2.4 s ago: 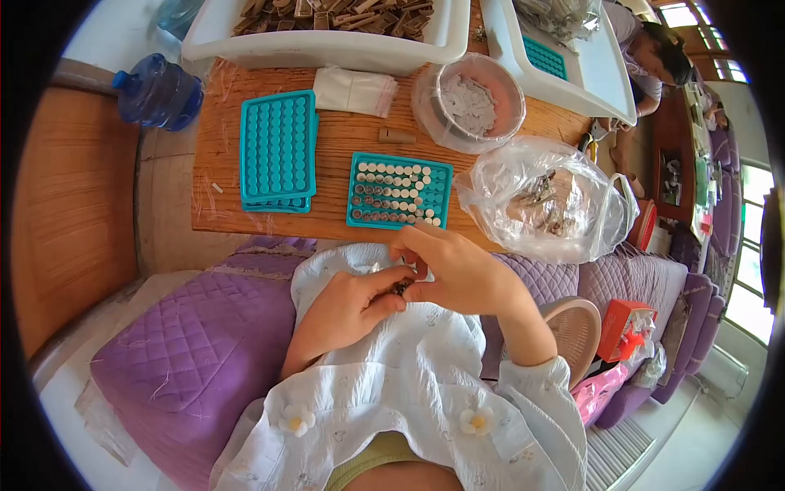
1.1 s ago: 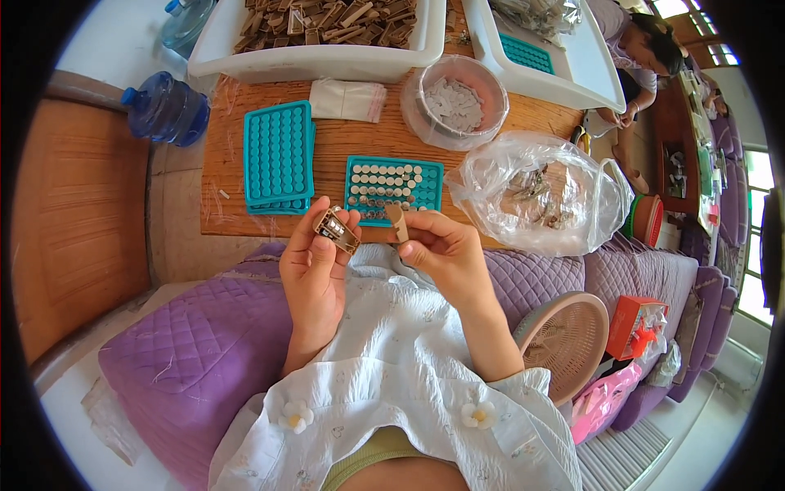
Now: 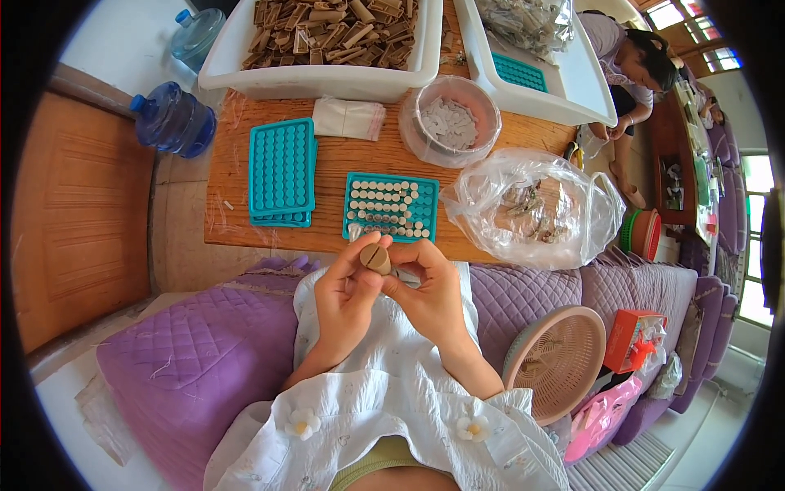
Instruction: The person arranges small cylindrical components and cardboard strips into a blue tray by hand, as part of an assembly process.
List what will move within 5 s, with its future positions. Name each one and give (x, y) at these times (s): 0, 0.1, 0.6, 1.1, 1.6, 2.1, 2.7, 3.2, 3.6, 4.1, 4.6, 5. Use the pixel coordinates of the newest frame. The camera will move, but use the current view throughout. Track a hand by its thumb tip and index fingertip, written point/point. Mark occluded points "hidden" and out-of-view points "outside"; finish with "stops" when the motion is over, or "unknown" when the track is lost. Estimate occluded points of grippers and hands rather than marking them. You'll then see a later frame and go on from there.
brown cork-shaped light casing with batteries: (372, 258) (370, 269) (368, 259) (358, 244) (364, 248) (387, 239) (425, 255) (494, 302) (499, 314) (493, 316) (496, 312) (510, 320)
small translucent plastic tab: hidden hidden hidden hidden hidden (462, 125) (495, 209) (520, 298) (525, 308) hidden hidden hidden
left hand: (377, 274)/(373, 235) (383, 280)/(378, 240) (374, 269)/(385, 251) (338, 247)/(361, 227) (340, 243)/(363, 227) (360, 225)/(396, 216) (402, 233)/(438, 231) (488, 280)/(503, 287) (499, 294)/(507, 298) (496, 304)/(501, 305) (500, 301)/(505, 303) (514, 313)/(512, 320)
right hand: (378, 277)/(388, 259) (373, 283)/(381, 256) (366, 281)/(368, 257) (420, 209)/(417, 197) (450, 116)/(447, 110) (467, 115)/(468, 118) (572, 168)/(560, 153) (526, 303)/(536, 294) (531, 315)/(539, 307) (513, 317)/(521, 311) (515, 314)/(522, 307) (519, 325)/(525, 308)

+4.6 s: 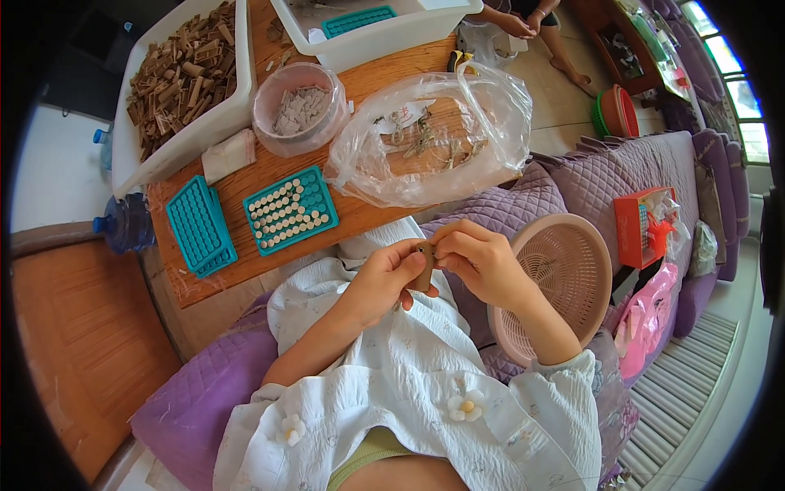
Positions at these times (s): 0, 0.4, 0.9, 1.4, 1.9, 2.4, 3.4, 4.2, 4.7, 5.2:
brown cork-shaped light casing with batteries: (422, 266) (448, 267) (555, 285) hidden hidden hidden hidden hidden hidden hidden
brown cork-shaped light casing: hidden hidden hidden hidden hidden hidden (241, 231) (265, 239) (290, 239) (284, 224)
coiled LED wire string: hidden hidden hidden (383, 156) (239, 234) (227, 233) (243, 229) (285, 234) (309, 248) (334, 262)
left hand: (422, 253)/(437, 251) (449, 259)/(457, 266) (386, 129)/(380, 117) (354, 194)/(356, 177) (223, 241)/(215, 231) (203, 239)/(209, 227) (238, 234)/(229, 226) (272, 241)/(262, 215) (289, 248)/(276, 214) (264, 228)/(270, 207)
right hand: (443, 260)/(444, 250) (460, 269)/(453, 249) (564, 286)/(567, 276) (451, 151)/(446, 142) (217, 54)/(220, 48) (218, 47)/(219, 38) (262, 240)/(251, 221) (284, 248)/(284, 225) (315, 230)/(311, 217) (318, 225)/(313, 207)

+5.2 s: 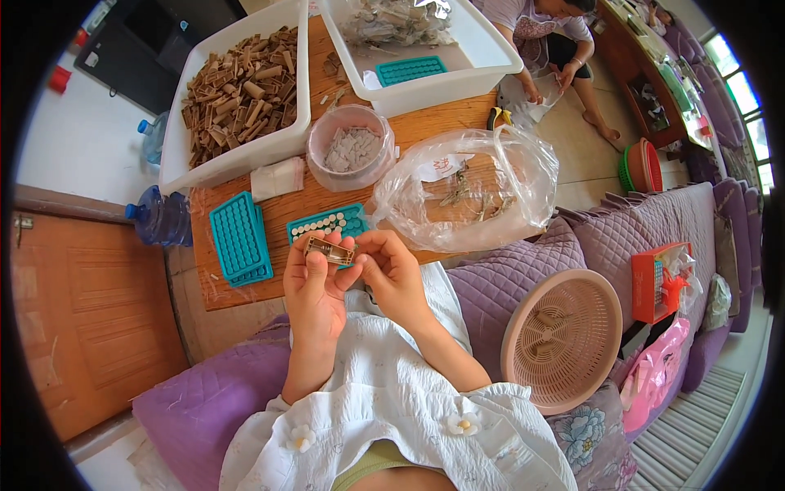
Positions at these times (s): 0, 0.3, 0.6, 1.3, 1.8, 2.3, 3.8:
brown cork-shaped light casing: (329, 252) (323, 255) (322, 255) (290, 269) (307, 277) (315, 282) (314, 284)
coiled LED wire string: (369, 292) hidden hidden hidden (330, 253) hidden hidden
left hand: (311, 252)/(318, 234) (316, 257)/(311, 234) (309, 257)/(310, 233) (274, 267)/(285, 246) (296, 275)/(305, 251) (311, 275)/(322, 261) (312, 277)/(322, 265)
right hand: (359, 257)/(357, 241) (349, 262)/(350, 244) (348, 262)/(346, 246) (363, 224)/(360, 209) (363, 253)/(356, 242) (362, 252)/(355, 234) (356, 261)/(351, 246)

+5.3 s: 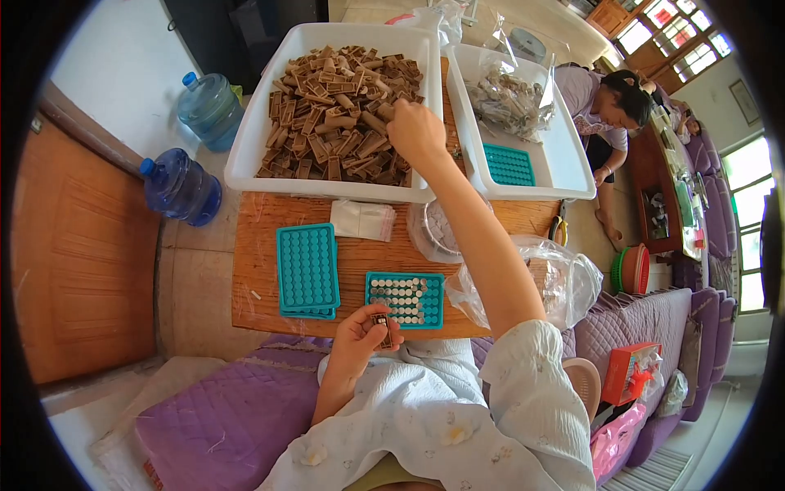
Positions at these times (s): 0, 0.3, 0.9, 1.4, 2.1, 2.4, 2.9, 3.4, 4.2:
brown cork-shaped light casing: (383, 330) (379, 324) (392, 324) (400, 333) (365, 326) (364, 318) (384, 328) (394, 326) (463, 342)
brown half-cylinder casing cover: (388, 112) (416, 143) (413, 321) (409, 334) hidden hidden hidden hidden hidden
coiled LED wire string: hidden hidden hidden (382, 308) (390, 316) (394, 319) (402, 359) (417, 344) hidden
left hand: (384, 323)/(388, 309) (378, 316)/(383, 302) (381, 323)/(385, 298) (402, 346)/(398, 314) (360, 334)/(371, 310) (341, 311)/(374, 295) (363, 317)/(390, 307) (370, 322)/(388, 303) (457, 347)/(463, 328)
right hand: (395, 121)/(399, 123) (426, 155)/(426, 142) (413, 339)/(415, 319) (412, 345)/(415, 330) (376, 345)/(377, 327) (449, 208)/(450, 200) (461, 212)/(462, 204) (462, 219)/(455, 202) (477, 353)/(474, 330)

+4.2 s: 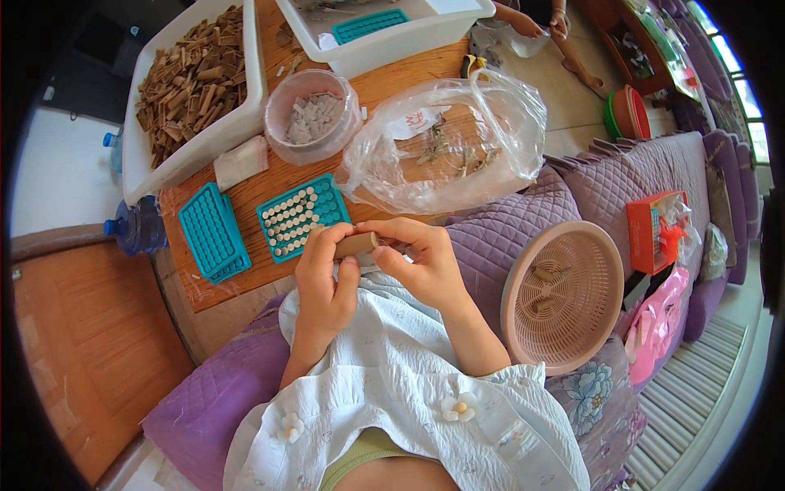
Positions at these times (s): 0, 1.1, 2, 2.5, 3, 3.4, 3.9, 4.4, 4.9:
brown cork-shaped light casing: (355, 244) (384, 227) (376, 222) (358, 228) (336, 206) (382, 191) (333, 181) (288, 200) (271, 219)
coiled LED wire string: hidden (394, 260) (396, 264) (382, 275) (371, 220) (403, 225) (362, 223) (344, 269) (310, 268)
clear plastic bag of wire lights: (445, 144) (445, 144) (445, 144) (445, 144) (445, 144) (456, 158) (451, 149) stops
left hand: (354, 252)/(348, 227) (397, 229)/(384, 217) (366, 236)/(360, 204) (337, 235)/(351, 206) (310, 209)/(327, 186) (352, 187)/(382, 174) (296, 178)/(328, 162) (252, 203)/(283, 179) (242, 228)/(270, 194)
right hand: (378, 252)/(363, 225) (393, 242)/(383, 232) (402, 226)/(394, 220) (378, 243)/(372, 231) (468, 185)/(467, 161) (508, 179)/(523, 148) (492, 170)/(493, 148) (311, 216)/(319, 186) (287, 222)/(299, 252)

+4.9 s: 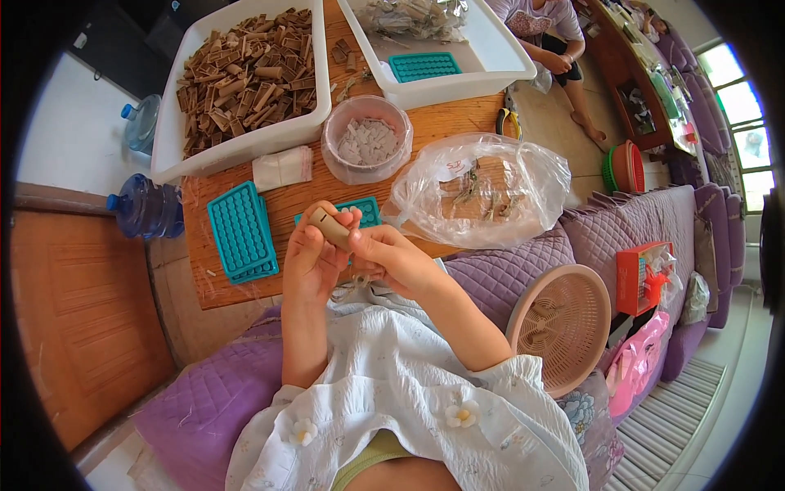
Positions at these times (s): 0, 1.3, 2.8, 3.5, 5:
brown cork-shaped light casing: (331, 228) (300, 221) (367, 212) (370, 205) (373, 166)
coiled LED wire string: (363, 280) (331, 271) (385, 245) (389, 234) hidden
left hand: (302, 232)/(328, 205) (269, 223)/(294, 201) (360, 220)/(351, 197) (376, 210)/(360, 193) (385, 187)/(377, 157)
right hand: (349, 234)/(353, 264) (363, 123)/(363, 121) (396, 211)/(374, 197) (392, 210)/(373, 188) (379, 179)/(394, 136)

